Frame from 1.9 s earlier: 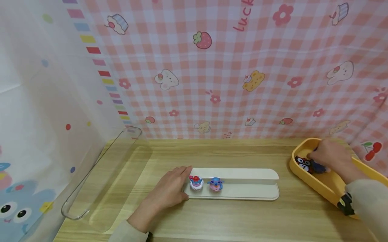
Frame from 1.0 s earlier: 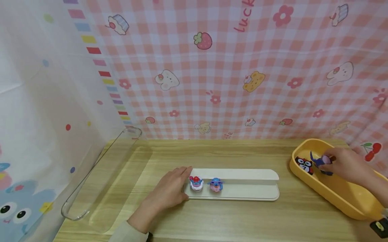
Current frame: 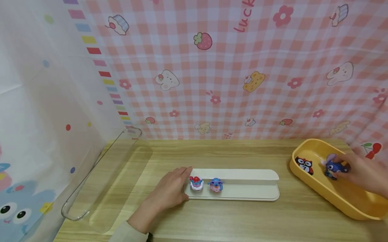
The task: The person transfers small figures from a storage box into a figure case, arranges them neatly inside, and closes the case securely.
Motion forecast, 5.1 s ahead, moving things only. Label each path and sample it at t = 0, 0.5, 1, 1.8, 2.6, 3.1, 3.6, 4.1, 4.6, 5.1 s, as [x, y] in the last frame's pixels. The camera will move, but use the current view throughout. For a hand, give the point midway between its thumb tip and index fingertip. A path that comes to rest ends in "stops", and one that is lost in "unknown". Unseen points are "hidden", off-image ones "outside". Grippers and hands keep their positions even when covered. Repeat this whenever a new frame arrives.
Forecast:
dark blue big-eared Stitch figure: [335, 167] [335, 169] [334, 164] [331, 161] [304, 168] [284, 168] [270, 173] [257, 179] [246, 184] [240, 187]
right hand: [326, 167] [329, 167] [328, 163] [322, 159] [301, 168] [282, 169] [267, 173] [254, 180] [244, 184] [237, 186]

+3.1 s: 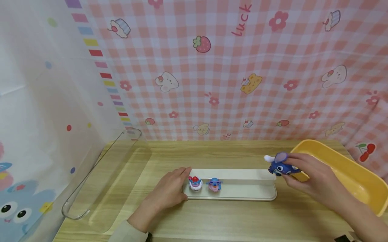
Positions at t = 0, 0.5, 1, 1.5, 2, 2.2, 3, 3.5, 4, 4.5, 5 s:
dark blue big-eared Stitch figure: [281, 167] [266, 172] [254, 178] [244, 183] [238, 186] stops
right hand: [279, 168] [264, 172] [252, 179] [242, 183] [235, 185] [233, 186] [235, 187] [236, 186] [236, 186] [236, 186] [239, 184]

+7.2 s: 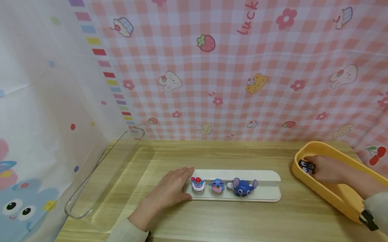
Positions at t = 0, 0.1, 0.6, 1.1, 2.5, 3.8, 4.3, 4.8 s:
black and red big-eyed figure: [307, 166] [307, 166] [308, 165] [311, 168] [313, 167] [277, 184] [270, 185] [268, 185]

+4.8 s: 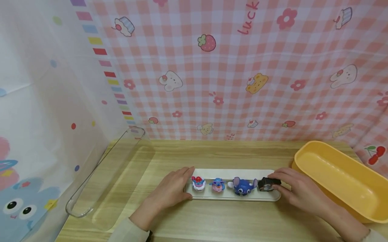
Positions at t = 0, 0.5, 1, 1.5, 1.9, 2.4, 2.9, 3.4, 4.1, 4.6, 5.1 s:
right hand: [264, 180] [265, 180] [266, 180] [268, 177] [272, 181] [271, 189] [271, 192] [271, 192] [271, 192] [269, 190] [267, 189]

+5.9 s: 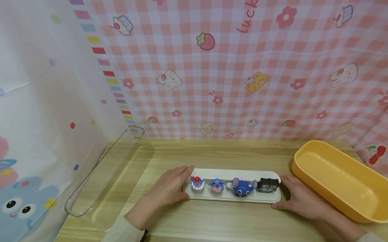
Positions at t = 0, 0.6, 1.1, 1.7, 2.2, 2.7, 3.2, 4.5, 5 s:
clear plastic display case cover: [112, 177] [112, 177] [112, 177] [112, 177] [112, 177] [112, 177] [112, 177] [115, 168] [122, 162]
left hand: [191, 179] [174, 170] [151, 165] [118, 171] [116, 175] [114, 175] [109, 176] [105, 176] [110, 171]

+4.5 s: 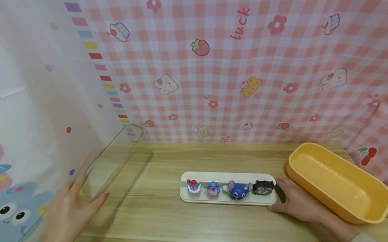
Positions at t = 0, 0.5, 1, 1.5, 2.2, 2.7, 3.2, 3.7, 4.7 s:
clear plastic display case cover: [111, 171] [118, 166] [125, 161] [137, 156] [161, 147] [178, 145] [195, 144] [213, 150] [235, 162]
left hand: [101, 180] [106, 175] [112, 171] [123, 164] [141, 154] [155, 152] [169, 151] [183, 153] [204, 159]

